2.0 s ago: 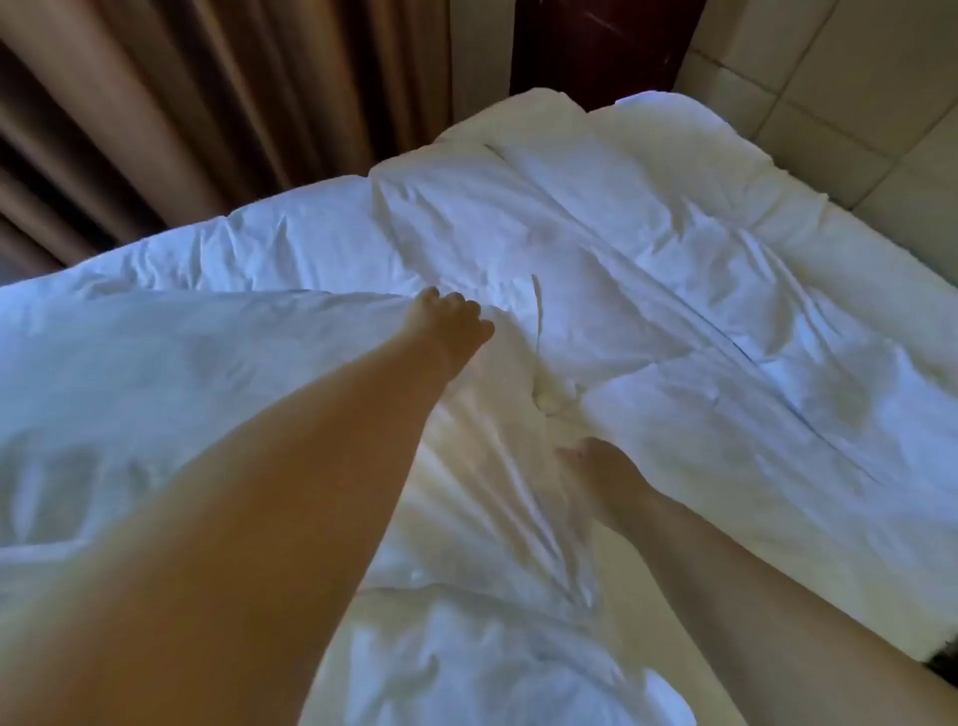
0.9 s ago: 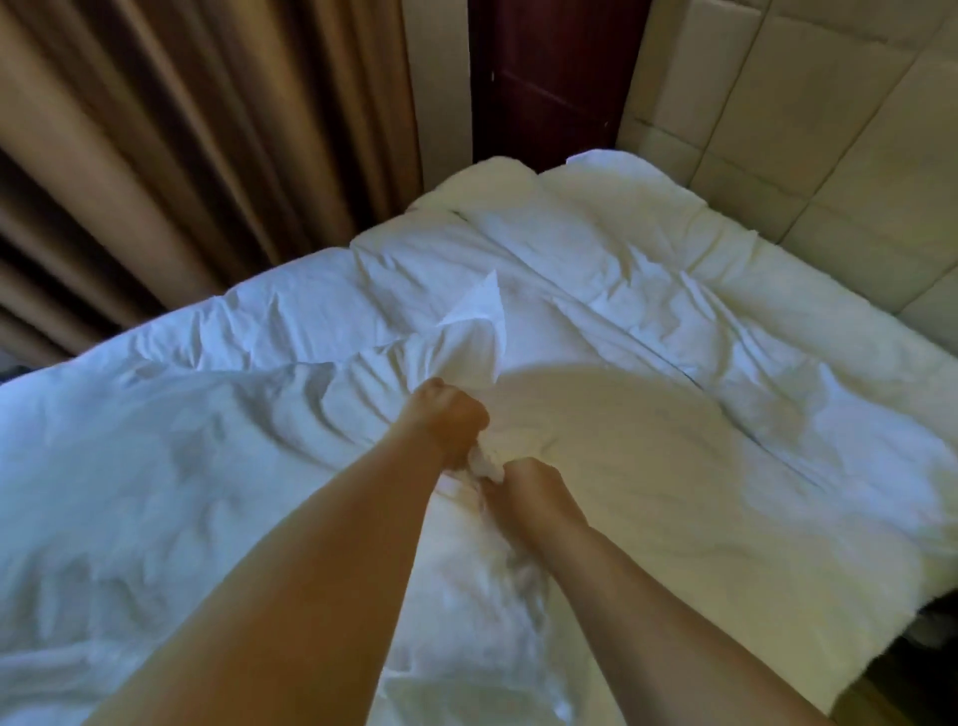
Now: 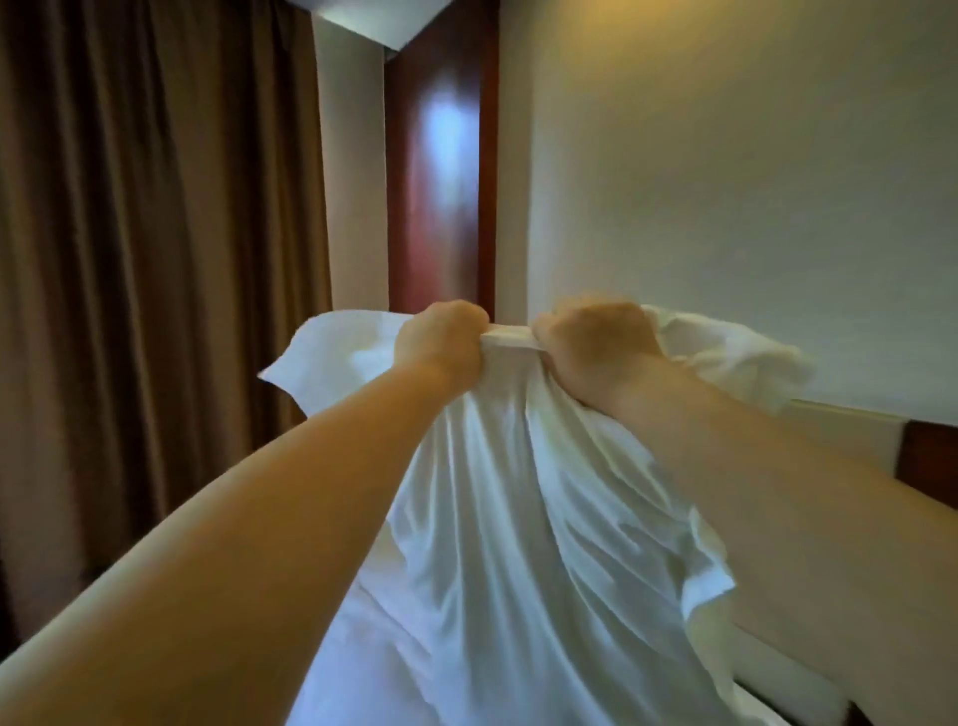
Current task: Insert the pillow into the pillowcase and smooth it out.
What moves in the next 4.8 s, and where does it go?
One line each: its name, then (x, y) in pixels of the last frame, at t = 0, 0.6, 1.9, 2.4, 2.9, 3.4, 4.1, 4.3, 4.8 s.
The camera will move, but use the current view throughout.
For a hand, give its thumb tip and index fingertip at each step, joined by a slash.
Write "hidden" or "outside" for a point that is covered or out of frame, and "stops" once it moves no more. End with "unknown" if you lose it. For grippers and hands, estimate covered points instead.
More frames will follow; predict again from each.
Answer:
white pillow in flanged pillowcase: (524, 584) outside (728, 577) (659, 443) (534, 464) (522, 466) (554, 474) (557, 479) (548, 486)
left hand: (463, 350)/(480, 358) (655, 549)/(653, 528) (667, 431)/(672, 420) (605, 354)/(614, 343) (510, 385)/(518, 374) (501, 391)/(503, 381) (537, 404)/(543, 397) (546, 415)/(551, 402) (551, 424)/(555, 418)
right hand: (551, 322)/(547, 325) (682, 557)/(673, 551) (719, 433)/(710, 435) (650, 355)/(645, 361) (540, 381)/(536, 386) (538, 392)/(543, 397) (580, 402)/(578, 399) (572, 408)/(572, 405) (593, 425)/(587, 412)

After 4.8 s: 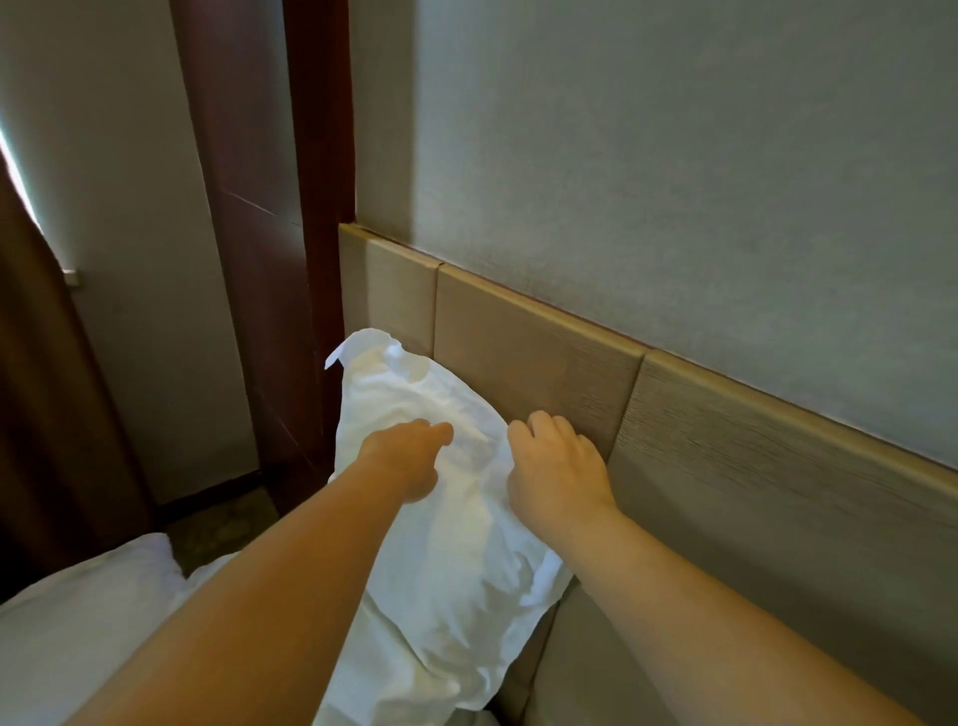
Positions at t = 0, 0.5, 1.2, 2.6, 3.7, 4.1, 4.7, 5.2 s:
left hand: (429, 458)/(447, 432) outside unknown
right hand: (537, 501)/(523, 474) outside unknown

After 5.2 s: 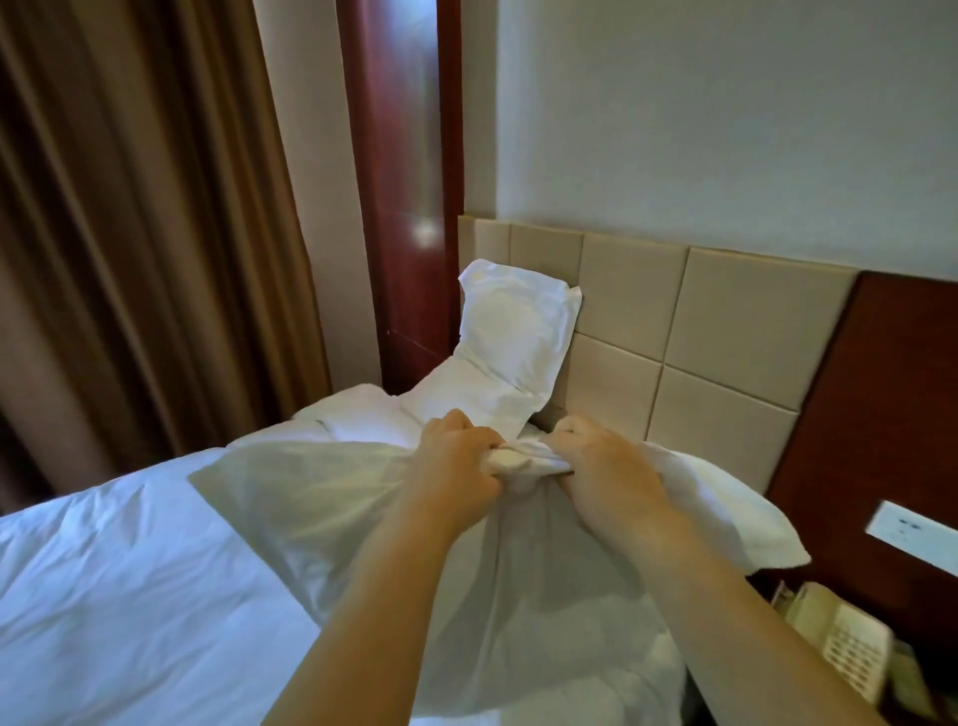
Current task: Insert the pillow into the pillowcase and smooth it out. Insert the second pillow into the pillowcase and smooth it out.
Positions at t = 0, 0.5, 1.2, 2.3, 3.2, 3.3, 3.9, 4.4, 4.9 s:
white pillow in flanged pillowcase: (498, 356) (498, 356) (498, 356) (498, 356) (498, 356) (498, 356) (498, 356) (498, 356) (475, 392)
white pillow in flanged pillowcase: (509, 614) (545, 611) (585, 382) (644, 421) (607, 469) stops
left hand: (497, 468)/(505, 451) (529, 455)/(496, 471) (580, 229)/(564, 240) (657, 284)/(644, 277) (614, 308)/(611, 292) (592, 322)/(591, 307) (502, 430)/(495, 426) (483, 463)/(480, 471) (478, 458)/(481, 459)
right hand: (558, 458)/(548, 464) (607, 466)/(598, 472) (645, 245)/(642, 243) (700, 292)/(702, 291) (642, 297)/(639, 292) (615, 320)/(614, 310) (539, 412)/(535, 414) (502, 445)/(500, 448) (483, 461)/(483, 466)

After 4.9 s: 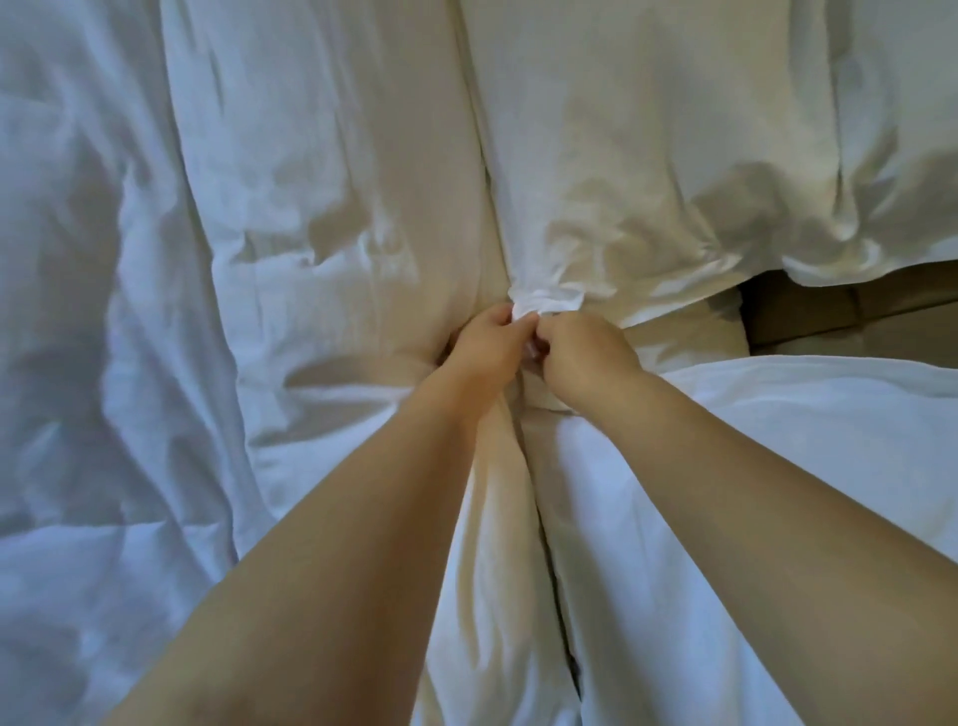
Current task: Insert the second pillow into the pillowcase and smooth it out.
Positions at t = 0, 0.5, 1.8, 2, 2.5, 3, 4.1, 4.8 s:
white pillow in flanged pillowcase: (733, 127) (799, 109) outside stops
white pillow in flanged pillowcase: (808, 569) (808, 569) (808, 569) (808, 569) (808, 569) (808, 569) (808, 569) outside
left hand: (536, 317)/(544, 322) (521, 406)/(498, 411) outside outside outside outside unknown
right hand: (540, 347)/(534, 347) (532, 393)/(523, 396) outside outside outside outside unknown

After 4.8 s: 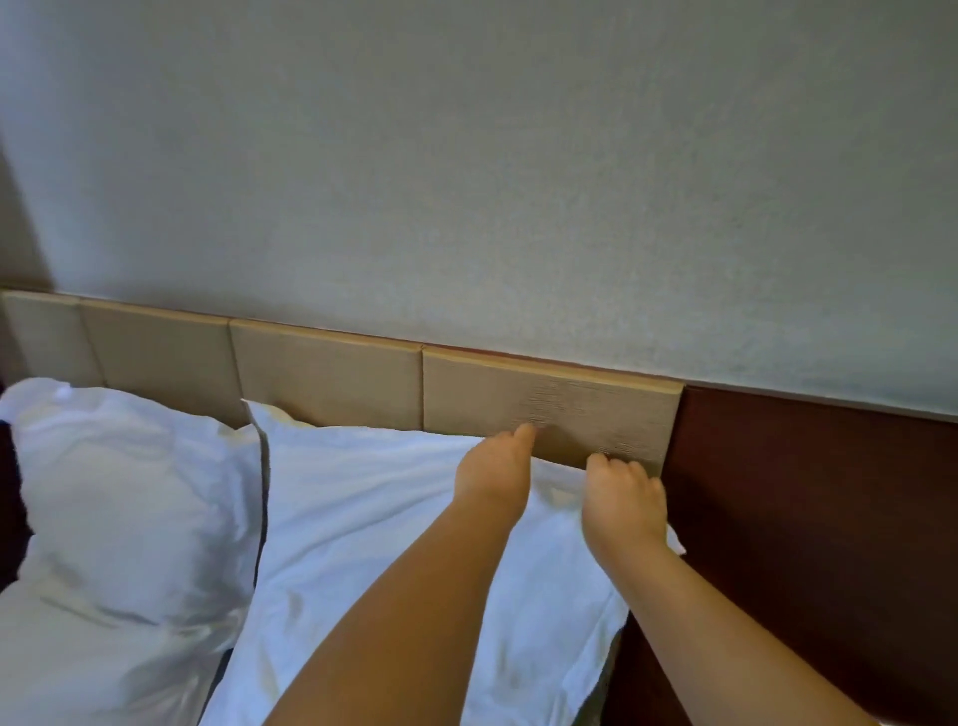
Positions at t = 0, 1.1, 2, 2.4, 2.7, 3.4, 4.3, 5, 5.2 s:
white pillow in flanged pillowcase: (127, 576) (127, 576) (127, 576) (75, 496) (72, 495) (77, 487) (119, 467) stops
white pillow in flanged pillowcase: (434, 621) (225, 453) (225, 453) (225, 453) (225, 453) (225, 453) (369, 513) (438, 544) (430, 570)
left hand: (519, 461)/(523, 439) (205, 592)/(204, 556) (76, 448)/(104, 411) (182, 422)/(185, 407) (189, 418)/(187, 413) (202, 410)/(198, 405) (244, 381)/(240, 386) (281, 415)/(293, 398) (323, 442)/(337, 420)
right hand: (604, 484)/(591, 469) (212, 554)/(201, 554) (178, 439)/(168, 439) (202, 444)/(193, 425) (193, 418)/(191, 405) (228, 418)/(222, 409) (331, 418)/(323, 410) (301, 428)/(307, 416) (330, 433)/(325, 409)

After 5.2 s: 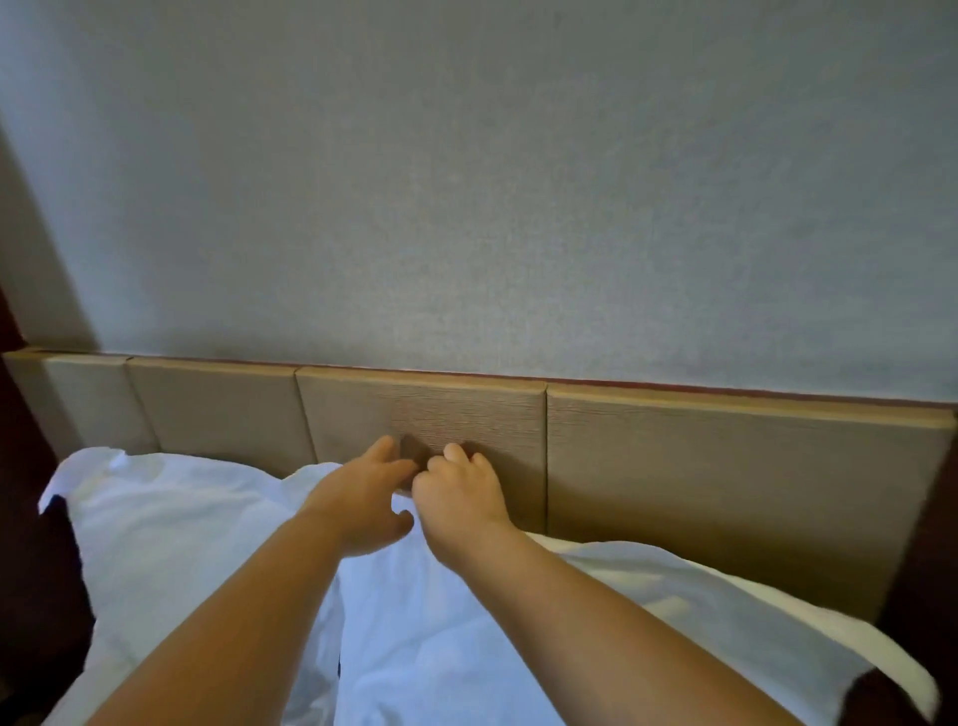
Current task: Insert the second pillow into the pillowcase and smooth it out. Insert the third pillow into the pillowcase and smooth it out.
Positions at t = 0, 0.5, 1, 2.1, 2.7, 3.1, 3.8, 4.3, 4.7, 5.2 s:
white pillow in flanged pillowcase: (554, 651) (535, 647) (507, 584) (476, 638) (476, 638) (476, 638) hidden hidden hidden hidden
left hand: (421, 514)/(433, 481) (510, 505)/(506, 498) (513, 487)/(503, 461) outside unknown
right hand: (430, 502)/(418, 471) (606, 538)/(589, 518) (561, 513)/(552, 477) outside unknown

